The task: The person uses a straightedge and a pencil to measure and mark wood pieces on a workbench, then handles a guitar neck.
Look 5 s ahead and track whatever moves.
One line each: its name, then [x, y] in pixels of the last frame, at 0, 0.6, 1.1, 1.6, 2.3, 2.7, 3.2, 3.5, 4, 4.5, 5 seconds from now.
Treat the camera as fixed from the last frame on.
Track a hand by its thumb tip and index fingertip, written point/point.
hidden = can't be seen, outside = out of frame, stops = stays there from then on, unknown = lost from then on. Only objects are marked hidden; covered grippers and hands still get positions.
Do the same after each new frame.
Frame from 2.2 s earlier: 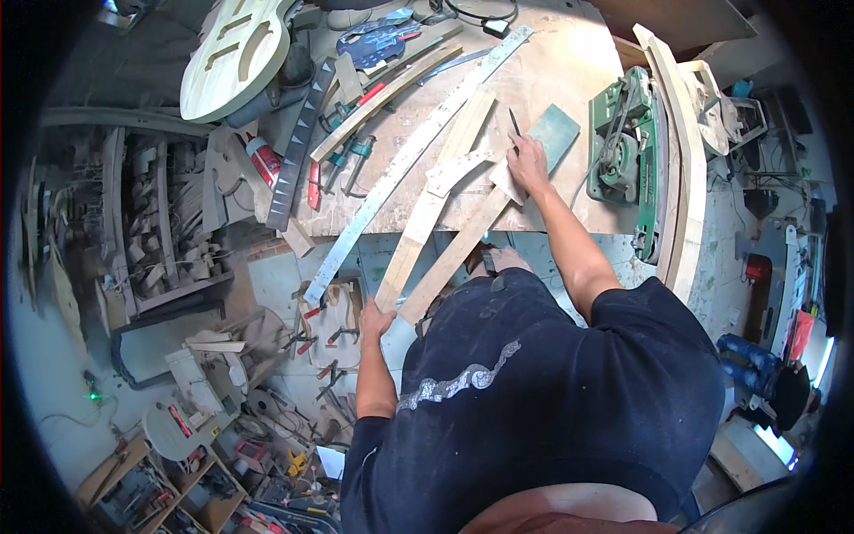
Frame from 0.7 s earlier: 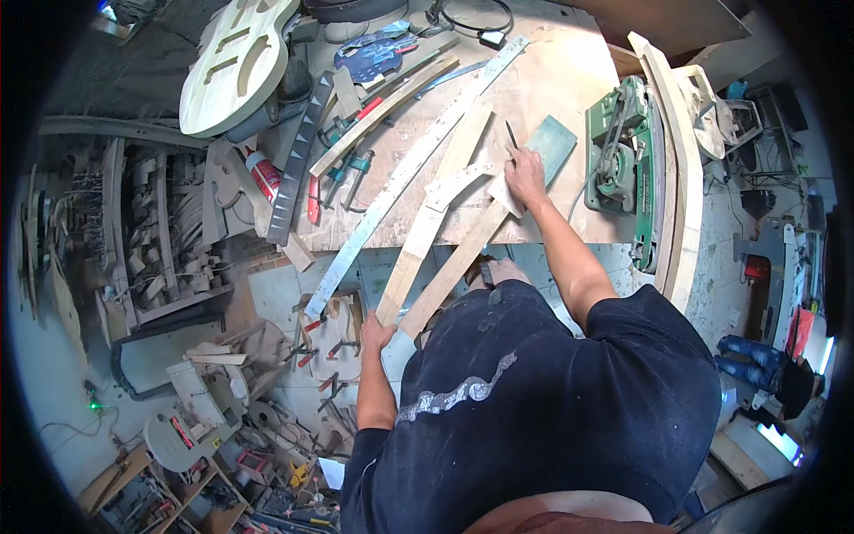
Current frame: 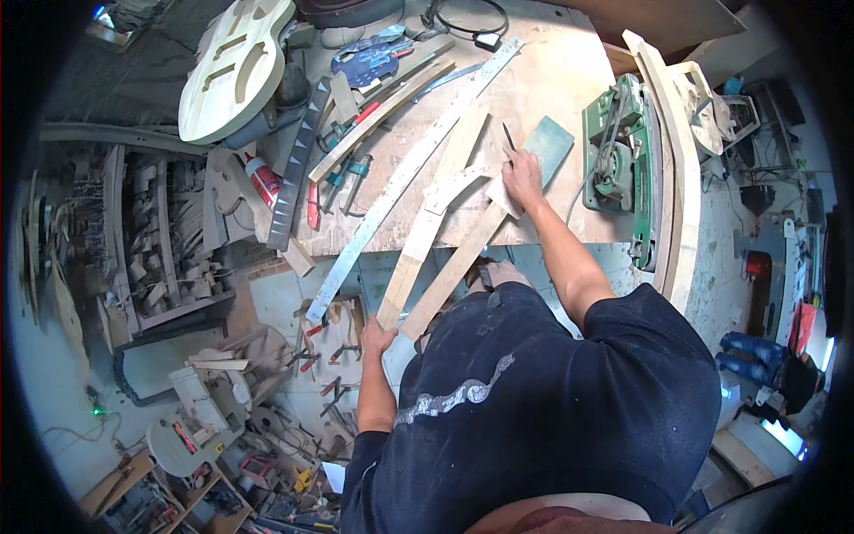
dark pencil: [510, 139] [512, 139] [511, 140] [511, 141] [511, 139] [511, 141] [529, 135] [458, 149] [499, 134] [716, 247] [695, 236]
long pale wooden neck blank: [428, 219] [431, 220] [427, 221] [427, 218] [428, 218] [427, 221] [427, 220] [419, 205] [427, 170] [428, 173] [427, 179]
small flat wooden template: [452, 186] [452, 186] [452, 186] [452, 186] [452, 186] [452, 186] [452, 186] [452, 186] [473, 141] [705, 230] [689, 221]
left hand: [395, 331]/[376, 316] [395, 332]/[376, 317] [394, 332]/[375, 316] [395, 331]/[376, 314] [395, 331]/[375, 316] [395, 332]/[375, 317] [391, 331]/[373, 317] [378, 319]/[361, 304] [375, 297]/[357, 283] [381, 277]/[363, 258] [360, 272]/[340, 260]
right hand: [508, 166]/[505, 149] [508, 163]/[505, 146] [505, 170]/[505, 148] [505, 172]/[504, 148] [506, 171]/[506, 148] [504, 172]/[504, 148] [516, 167]/[517, 142] [473, 176]/[460, 155] [495, 164]/[494, 160] [703, 257]/[709, 243] [667, 250]/[674, 234]

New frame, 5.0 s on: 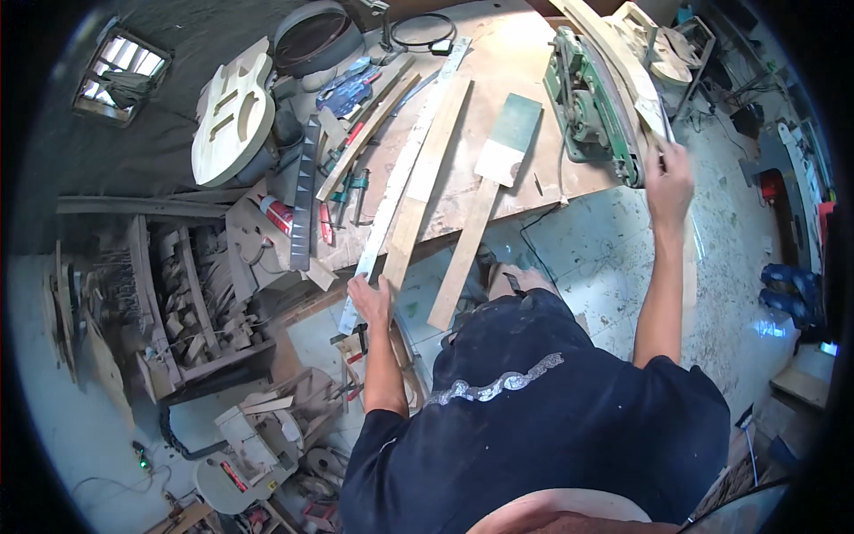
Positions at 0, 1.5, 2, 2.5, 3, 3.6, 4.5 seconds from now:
dark pencil: [666, 129] [411, 102] [377, 118] [404, 184] [384, 148] [403, 171] [466, 127]
long metal straightedge: [399, 180] [409, 177] [426, 174] [417, 205] [352, 223] [403, 223] [436, 204]
long pale wooden neck blank: [423, 180] [425, 134] [393, 131] [388, 142] stops
guitar neck with green headstock: [486, 196] [486, 196] [486, 196] [486, 196] [483, 204] [441, 197] [436, 198]
left hand: [382, 280]/[361, 273] [373, 354]/[353, 344] [412, 372]/[391, 364] [398, 371]/[380, 367] [457, 299]/[430, 279] [377, 277]/[361, 263] [359, 319]/[366, 309]
right hand: [646, 155]/[647, 138] [442, 115]/[432, 113] [397, 124]/[389, 122] [436, 197]/[419, 191] [423, 163]/[411, 157] [432, 186]/[427, 180] [477, 159]/[458, 141]

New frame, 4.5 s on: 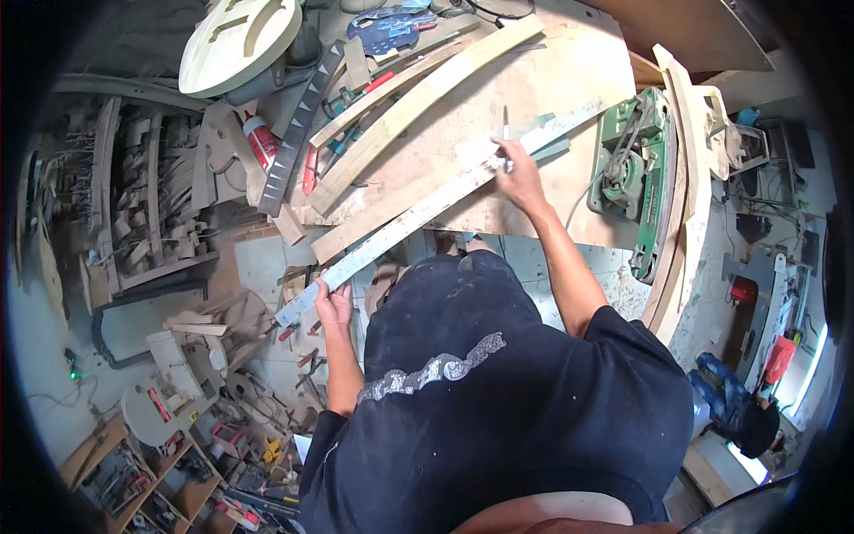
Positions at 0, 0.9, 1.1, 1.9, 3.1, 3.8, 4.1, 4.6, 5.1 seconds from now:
dark pencil: [506, 131] [514, 135] [515, 134] [521, 134] [505, 137] [530, 138] [503, 166] [493, 174] [489, 174]
long metal straightedge: [440, 200] [445, 193] [445, 195] [422, 207] [434, 199] [443, 238] stops
left hand: [315, 278]/[324, 268] [299, 264]/[306, 261] [306, 261]/[312, 259] [314, 269]/[315, 267] [314, 269]/[317, 269] [319, 311]/[323, 308] [328, 315]/[331, 313] stops
right hand: [500, 169]/[490, 142] [527, 164]/[520, 149] [525, 170]/[516, 147] [533, 172]/[521, 144] [525, 167]/[511, 145] [535, 133]/[524, 137] [505, 160]/[492, 154] [476, 171]/[476, 172] [474, 171]/[474, 173]

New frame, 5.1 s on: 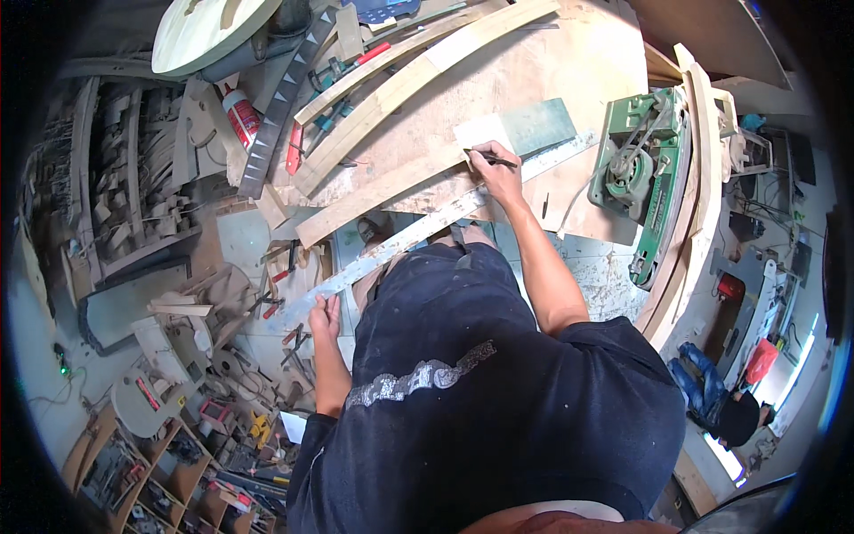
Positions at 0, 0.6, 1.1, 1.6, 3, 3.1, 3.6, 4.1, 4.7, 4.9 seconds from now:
dark pencil: [490, 158] [490, 158] [494, 160] [329, 207] [318, 212] [317, 212] [316, 212] [318, 200] [438, 201] [448, 176]
long metal straightedge: [434, 222] [432, 222] [435, 222] [408, 243] [402, 245] [403, 245] [402, 244] [406, 243] [393, 238] [389, 224]
left hand: [318, 295]/[322, 294] [317, 295]/[322, 293] [318, 293]/[323, 292] [328, 289]/[331, 288] [335, 286]/[338, 286] [336, 286]/[338, 286] [334, 286]/[338, 286] [335, 287]/[337, 286] [305, 284]/[304, 282] [303, 273]/[305, 273]
right hand: [474, 154]/[474, 155] [474, 154]/[474, 155] [474, 158]/[471, 156] [320, 222]/[320, 221] [312, 227]/[313, 224] [312, 227]/[312, 224] [311, 228]/[312, 225] [321, 209]/[320, 206] [456, 220]/[430, 202] [459, 205]/[437, 183]

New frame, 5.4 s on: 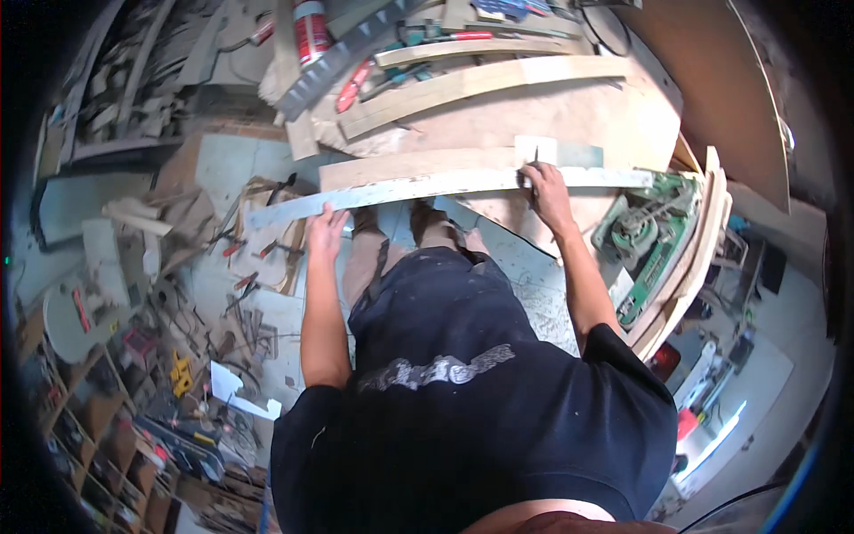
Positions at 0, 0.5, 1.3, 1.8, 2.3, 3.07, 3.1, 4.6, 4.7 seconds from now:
dark pencil: [536, 163] [563, 171] [567, 171] [566, 164] [561, 163] stops
long metal straightedge: [454, 182] [456, 177] [461, 175] [451, 174] [434, 168] [424, 165] [425, 164] [451, 164] [452, 163]
left hand: [327, 200]/[331, 199] [319, 199]/[323, 200] [316, 197]/[323, 197] [317, 197]/[315, 196] [309, 180]/[310, 172] [304, 179]/[302, 175] [304, 179]/[302, 175] [295, 182]/[292, 180] [295, 181]/[293, 179]
right hand: [533, 186]/[525, 172] [543, 185]/[553, 163] [555, 181]/[556, 162] [560, 179]/[559, 161] [555, 173]/[552, 151] [550, 170]/[548, 150] stops

